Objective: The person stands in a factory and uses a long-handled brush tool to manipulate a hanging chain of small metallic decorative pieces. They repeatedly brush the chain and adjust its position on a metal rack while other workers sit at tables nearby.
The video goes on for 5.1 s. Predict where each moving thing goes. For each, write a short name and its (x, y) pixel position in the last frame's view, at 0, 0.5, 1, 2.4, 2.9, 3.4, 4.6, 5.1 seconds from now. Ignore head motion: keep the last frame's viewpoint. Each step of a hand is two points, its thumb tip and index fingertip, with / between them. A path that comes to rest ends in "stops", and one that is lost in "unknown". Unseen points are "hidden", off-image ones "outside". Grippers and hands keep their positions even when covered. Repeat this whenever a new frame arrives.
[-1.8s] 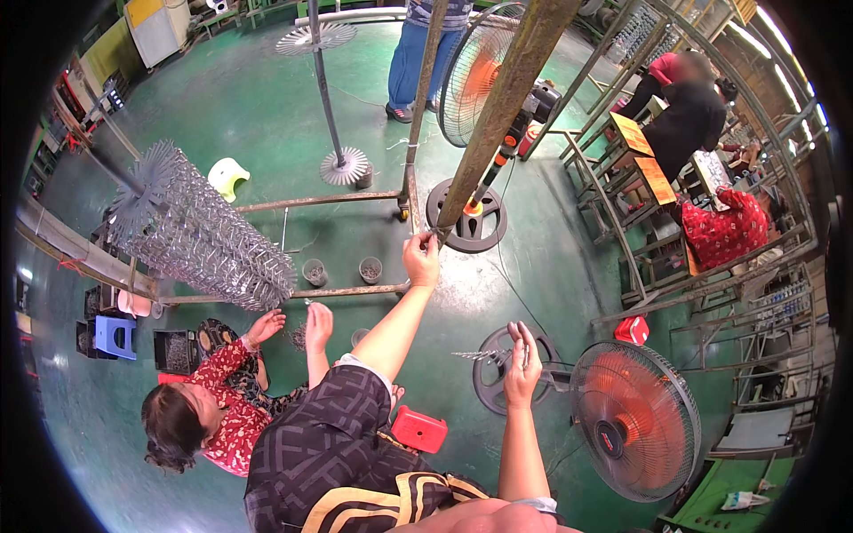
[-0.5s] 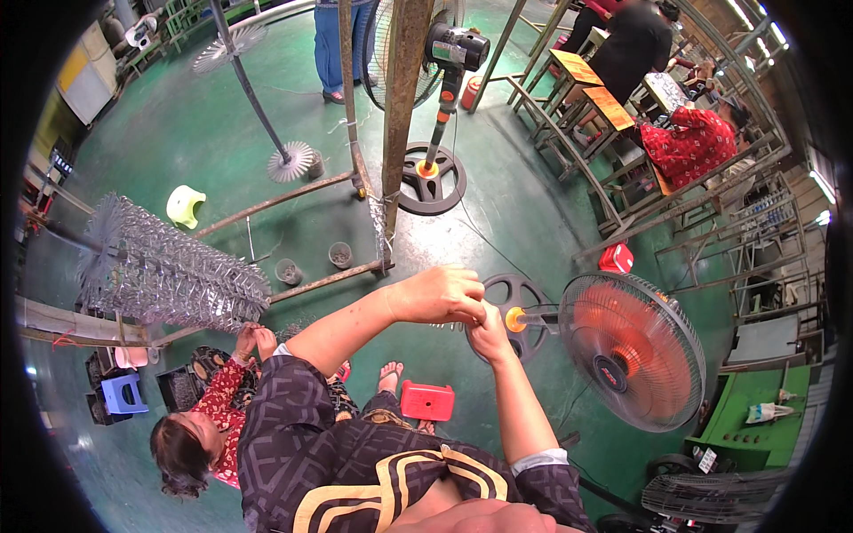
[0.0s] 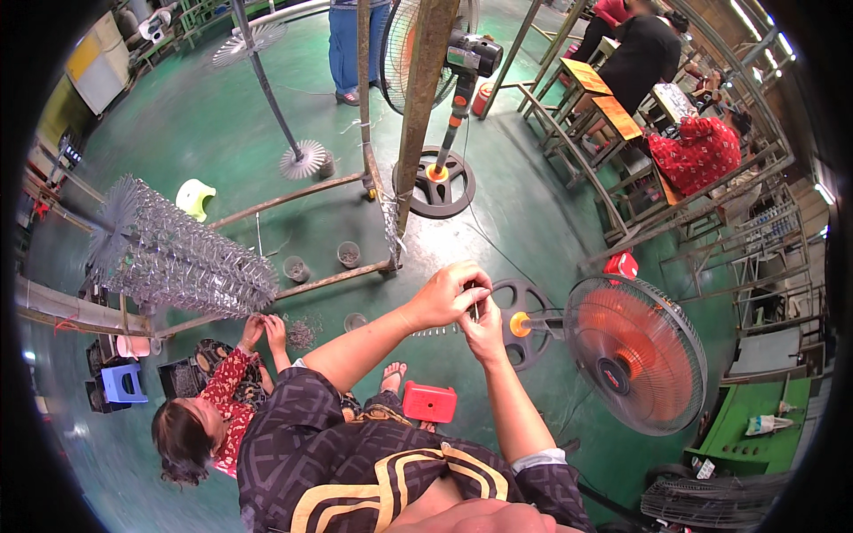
short chain of small metal pieces: (435, 330) (449, 309) (450, 294) (388, 249) (392, 252) (394, 251) (397, 252) hidden
left hand: (484, 294)/(483, 289) (477, 293)/(477, 292) (457, 296)/(458, 287) (392, 203)/(388, 203) (397, 204)/(392, 205) (396, 201)/(391, 202) (399, 208)/(394, 206) (399, 209)/(395, 208)
right hand: (455, 307)/(462, 287) (462, 306)/(458, 291) (455, 299)/(453, 286) (501, 408)/(506, 403) (501, 408)/(504, 403) (499, 411)/(503, 406) (490, 400)/(495, 395) (458, 320)/(458, 317)

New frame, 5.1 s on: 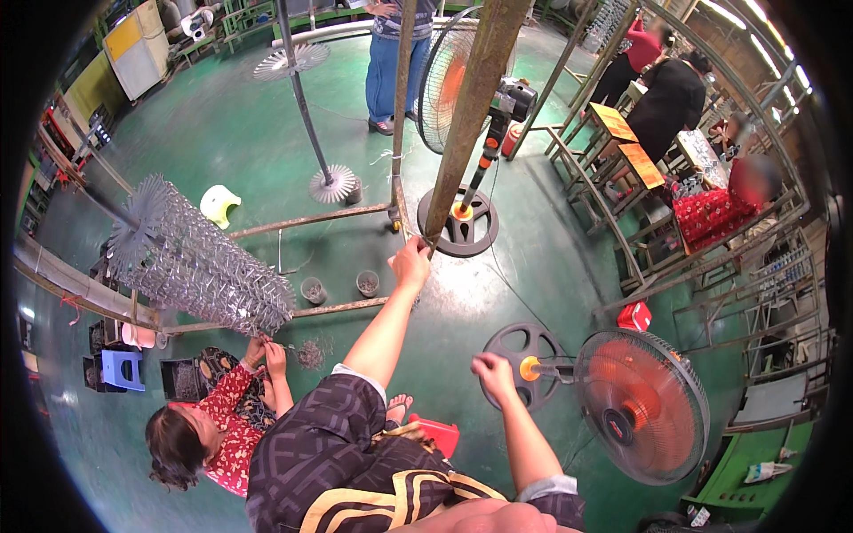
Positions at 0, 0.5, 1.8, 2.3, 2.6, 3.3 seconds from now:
short chain of small metal pieces: hidden hidden (433, 250) (415, 272) (415, 272) hidden
left hand: (429, 248)/(424, 246) (433, 249)/(428, 248) (433, 251)/(428, 251) (399, 310)/(398, 305) (413, 430)/(414, 425) (440, 532)/(440, 526)
right hand: (474, 363)/(475, 359) (462, 277)/(461, 279) (441, 248)/(440, 249) (491, 398)/(492, 395) (508, 487)/(510, 483) outside

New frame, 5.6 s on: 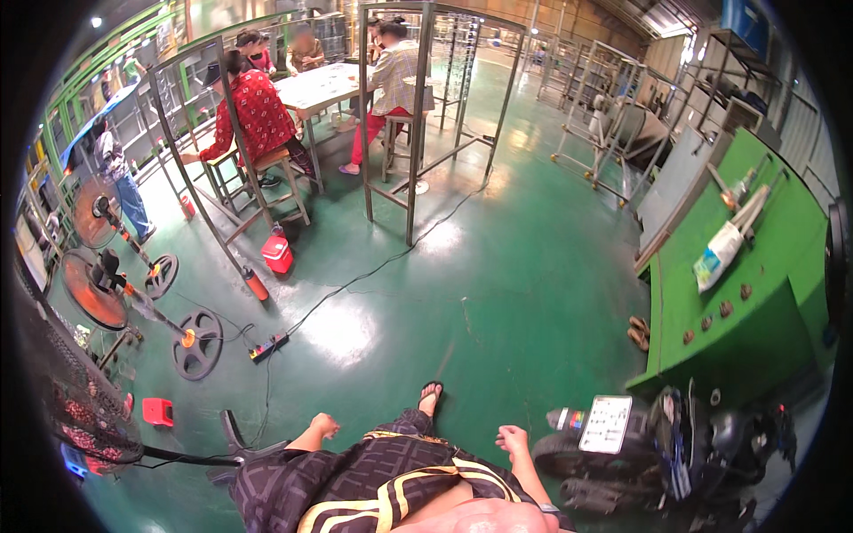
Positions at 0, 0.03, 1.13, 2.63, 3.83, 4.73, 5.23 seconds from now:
long hooked rod with two spoked discs: (421, 133) (421, 133) (421, 133) (399, 124) (440, 146) (509, 136) (531, 127)
left hand: (339, 431)/(335, 431) (343, 426)/(339, 427) (459, 87)/(455, 87) (421, 51)/(419, 57) (465, 77)/(463, 83) (510, 86)/(508, 84) (468, 37)/(470, 33)
right hand: (500, 429)/(499, 429) (501, 420)/(501, 422) (539, 213)/(538, 217) (522, 168)/(522, 172) (502, 114)/(499, 113) (514, 81)/(518, 81) (526, 76)/(530, 78)

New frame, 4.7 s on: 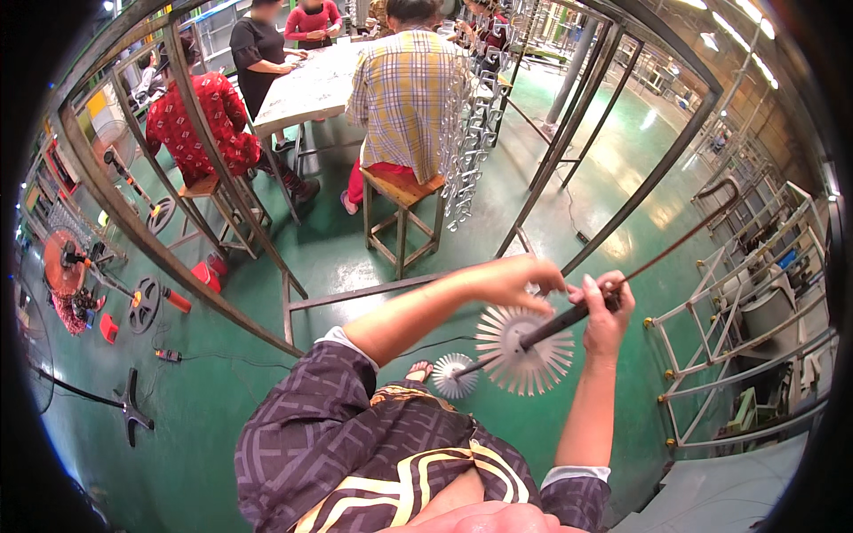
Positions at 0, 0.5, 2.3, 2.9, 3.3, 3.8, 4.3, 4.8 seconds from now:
long hooked rod with two spoked discs: (533, 340) (593, 309) (610, 304) (605, 307) (601, 307) (598, 311) (598, 308) (599, 295)
wire chain of silver metal hooks: hidden hidden hidden hidden hidden hidden (489, 112) (507, 256)
left hand: (550, 299)/(558, 280) (491, 27)/(509, 12) (455, 174)/(471, 169) (468, 116)/(474, 111) outside outside (517, 13)/(515, 19) (516, 235)/(511, 236)
right hand: (587, 281)/(600, 289) (659, 263)/(663, 277) (670, 265)/(671, 276) (671, 266)/(671, 278) (670, 269)/(670, 280) (667, 273)/(668, 283) (667, 266)/(666, 279) (673, 258)/(673, 268)

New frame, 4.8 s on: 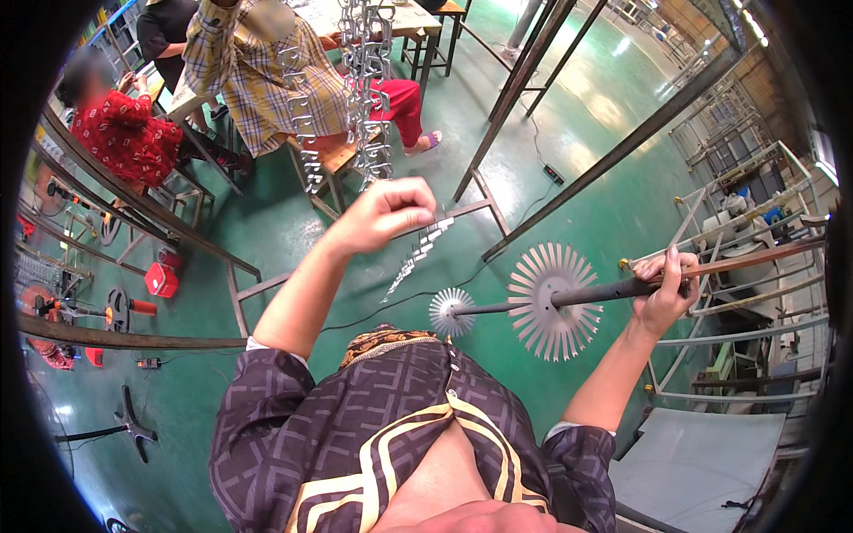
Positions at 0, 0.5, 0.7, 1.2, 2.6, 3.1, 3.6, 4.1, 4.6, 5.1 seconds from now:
long hooked rod with two spoked discs: (560, 300) (558, 295) (557, 294) (548, 296) hidden hidden (678, 265) (651, 269) (635, 279) (625, 281)
wire chain of silver metal hooks: (421, 251) (461, 312) (465, 319) (463, 317) hidden hidden (524, 295) (523, 298) (524, 308) (513, 310)
left hand: (431, 219)/(426, 219) (483, 303)/(481, 298) (492, 311)/(489, 306) (496, 314)/(495, 307) (358, 357)/(354, 358) (419, 326)/(430, 302) (444, 324)/(463, 297) (459, 325)/(481, 295) (477, 326)/(507, 292) (485, 328)/(519, 292)
right hand: (672, 248)/(671, 262) (682, 243)/(680, 250) (682, 240)/(679, 246) (682, 236)/(676, 243) unknown

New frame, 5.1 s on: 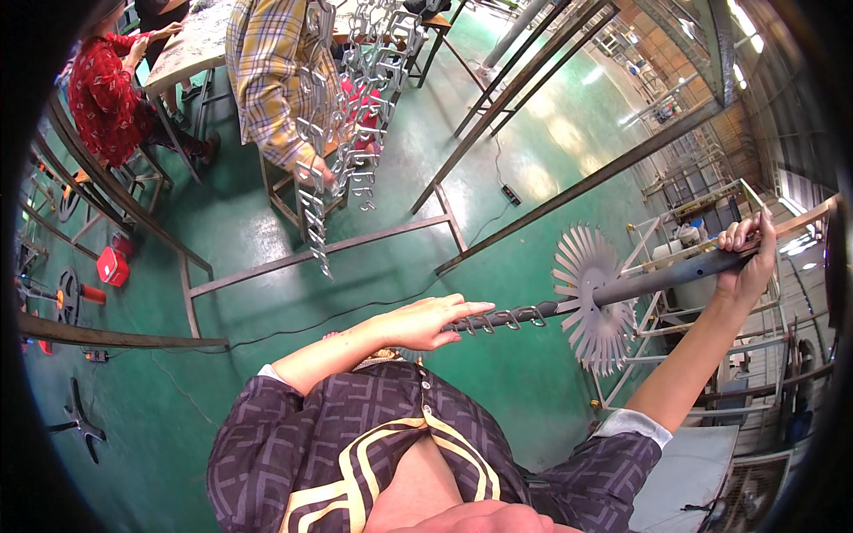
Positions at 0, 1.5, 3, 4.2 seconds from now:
long hooked rod with two spoked discs: (596, 298) (539, 293) stops
wire chain of silver metal hooks: (493, 321) (372, 295) (318, 272) (312, 248)
left hand: (457, 338)/(493, 305) (368, 303)/(369, 297) (321, 280)/(320, 276) (314, 252)/(313, 250)
right hand: (766, 212)/(755, 221) (697, 202)/(688, 209) (681, 211)/(671, 218) (680, 211)/(671, 216)

